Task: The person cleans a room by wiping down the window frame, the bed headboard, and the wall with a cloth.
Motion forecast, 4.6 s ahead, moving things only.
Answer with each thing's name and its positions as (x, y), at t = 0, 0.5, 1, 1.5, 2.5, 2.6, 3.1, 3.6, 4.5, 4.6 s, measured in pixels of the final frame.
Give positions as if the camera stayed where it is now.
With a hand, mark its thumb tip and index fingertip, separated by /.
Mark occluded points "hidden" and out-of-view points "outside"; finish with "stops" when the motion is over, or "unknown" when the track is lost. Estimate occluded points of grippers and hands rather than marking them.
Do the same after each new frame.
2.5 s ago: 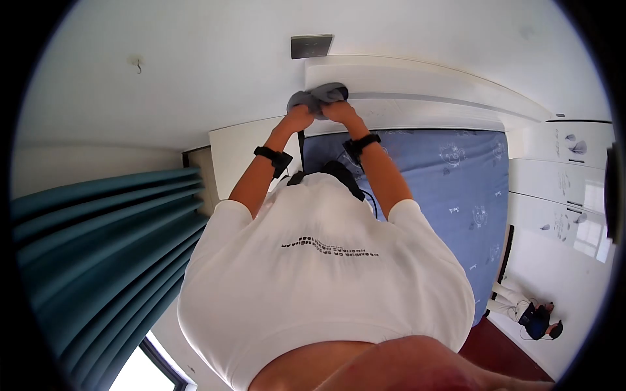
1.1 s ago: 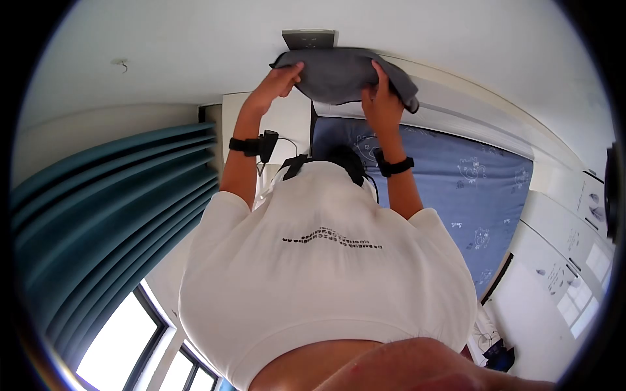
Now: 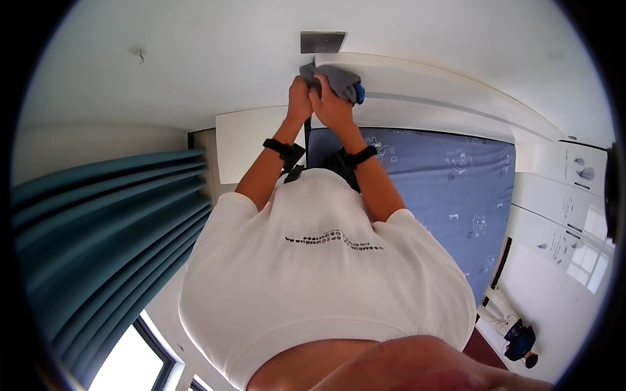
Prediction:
gray and blue cleaning cloth: (335, 81) (317, 88) (337, 79) (339, 63) (351, 71) (350, 71) (353, 77) (306, 136) (306, 244) (305, 240)
left hand: (319, 87)/(314, 74) (335, 85)/(341, 73) (333, 79)/(347, 66) (320, 85)/(311, 72) (328, 87)/(317, 75) (328, 81)/(313, 70) (319, 82)/(317, 76) (312, 123)/(306, 120) (317, 264)/(310, 256) (311, 262)/(304, 254)
right hand: (310, 90)/(318, 73) (344, 90)/(351, 83) (359, 89)/(350, 99) (327, 70)/(333, 60) (349, 77)/(370, 58) (350, 76)/(371, 57) (361, 79)/(371, 59) (305, 157)/(317, 135) (309, 239)/(315, 233) (310, 236)/(316, 230)

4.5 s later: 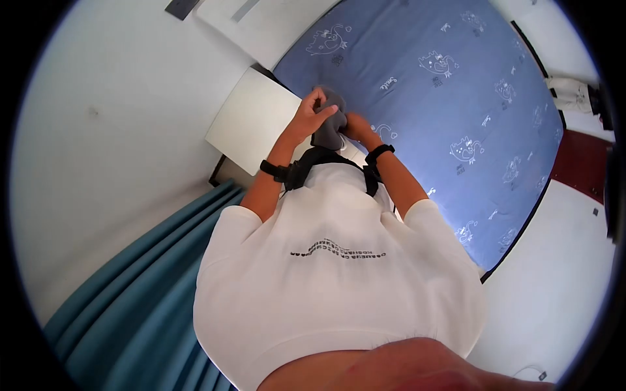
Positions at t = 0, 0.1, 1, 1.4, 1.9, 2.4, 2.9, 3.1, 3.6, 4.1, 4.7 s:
gray and blue cleaning cloth: (331, 119) (327, 117) (281, 115) (271, 131) (281, 129) (266, 152) (275, 136) (272, 137) (277, 126) (265, 148) (334, 123)
left hand: (336, 102)/(323, 102) (331, 109)/(316, 106) (269, 131)/(266, 125) (255, 147)/(251, 144) (274, 143)/(259, 142) (256, 167)/(249, 164) (269, 144)/(254, 133) (265, 150)/(249, 139) (262, 141)/(256, 135) (257, 154)/(256, 160) (319, 124)/(318, 120)
right hand: (342, 128)/(342, 119) (340, 125)/(341, 117) (292, 112)/(290, 101) (276, 129)/(278, 121) (280, 118)/(289, 116) (264, 139)/(272, 138) (277, 119)/(285, 126) (277, 118)/(284, 128) (290, 104)/(293, 113) (272, 137)/(273, 146) (355, 120)/(360, 120)

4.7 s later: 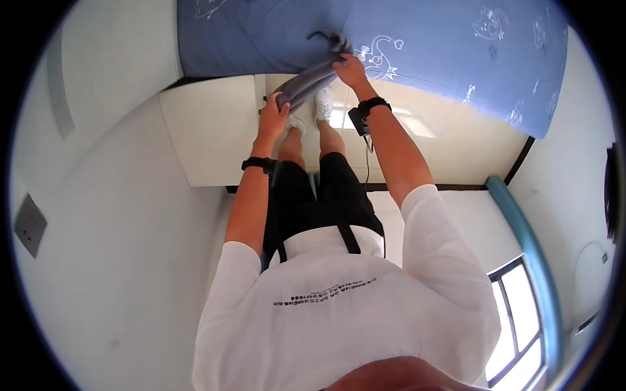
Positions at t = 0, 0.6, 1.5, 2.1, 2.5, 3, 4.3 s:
gray and blue cleaning cloth: (311, 79) (339, 74) (346, 78) (386, 178) (399, 270) (394, 320) (335, 321)
left hand: (293, 99)/(287, 92) (312, 74)/(300, 54) (318, 77)/(329, 69) (352, 176)/(343, 164) (397, 256)/(413, 249) (389, 311)/(395, 316) (339, 313)/(340, 312)
right hand: (337, 57)/(342, 50) (360, 73)/(371, 60) (360, 93)/(367, 89) (398, 203)/(408, 199) (400, 284)/(405, 277) (388, 328)/(387, 331) (335, 325)/(329, 327)

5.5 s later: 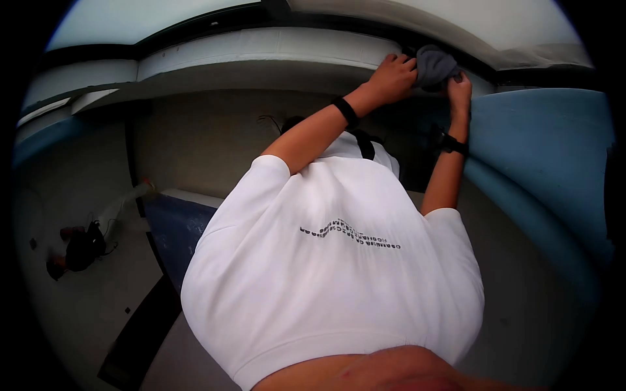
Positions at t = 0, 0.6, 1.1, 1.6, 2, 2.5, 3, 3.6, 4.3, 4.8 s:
gray and blue cleaning cloth: (433, 66) (347, 79) (290, 95) (210, 99) (202, 86) (211, 85) (343, 117) (271, 97) (384, 136) (285, 109)
left hand: (406, 85)/(410, 73) (314, 104)/(325, 83) (261, 116)/(262, 93) (198, 114)/(186, 93) (200, 101)/(182, 81) (215, 104)/(215, 86) (317, 126)/(333, 115) (270, 117)/(278, 103) (364, 146)/(374, 135) (274, 132)/(280, 119)
right hand: (448, 70)/(449, 65) (373, 83)/(376, 65) (320, 108)/(333, 91) (232, 114)/(252, 93) (218, 98)/(233, 76) (221, 99)/(227, 79) (353, 130)/(372, 117) (289, 108)/(283, 84) (374, 158)/(400, 125) (291, 132)/(292, 100)

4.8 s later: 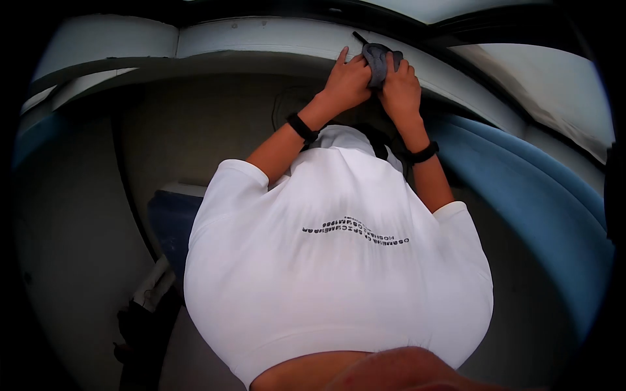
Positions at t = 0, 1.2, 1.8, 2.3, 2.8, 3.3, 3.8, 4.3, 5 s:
gray and blue cleaning cloth: (379, 62) (294, 59) (268, 49) (136, 61) (106, 57) (95, 64) (101, 61) (102, 65) (85, 68)
left hand: (366, 85)/(372, 72) (302, 86)/(298, 61) (249, 75)/(255, 62) (138, 69)/(134, 54) (104, 60)/(103, 46) (90, 71)/(89, 67) (97, 72)/(99, 61) (97, 74)/(101, 59) (86, 81)/(80, 72)
right hand: (383, 85)/(391, 51) (317, 56)/(296, 35) (281, 65)/(273, 32) (151, 66)/(133, 56) (119, 70)/(116, 62) (100, 74)/(96, 68) (103, 67)/(103, 66) (104, 72)/(106, 68) (86, 75)/(84, 67)

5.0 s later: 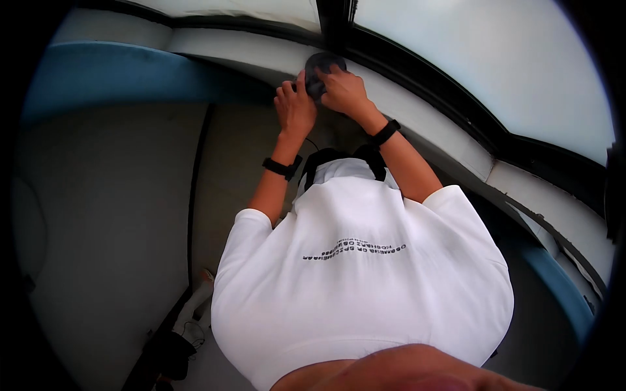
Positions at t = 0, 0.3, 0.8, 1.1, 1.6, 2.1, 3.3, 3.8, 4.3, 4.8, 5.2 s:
gray and blue cleaning cloth: (323, 73) (327, 78) (444, 146) (425, 126) (300, 70) (211, 57) (259, 65) (245, 50) (178, 49) (291, 62) (242, 56)
left hand: (309, 93)/(302, 68) (331, 99)/(335, 68) (436, 164)/(460, 158) (420, 144)/(446, 130) (291, 84)/(310, 53) (189, 63)/(191, 36) (247, 66)/(260, 43) (219, 54)/(219, 28) (170, 45)/(162, 31) (253, 73)/(273, 44) (209, 63)/(223, 37)
right hand: (328, 89)/(318, 68) (341, 101)/(332, 89) (450, 178)/(453, 159) (437, 161)/(442, 137) (310, 103)/(302, 69) (232, 73)/(209, 49) (298, 79)/(300, 75) (289, 66)/(293, 58) (196, 70)/(207, 65) (350, 83)/(363, 68) (261, 73)/(282, 53)

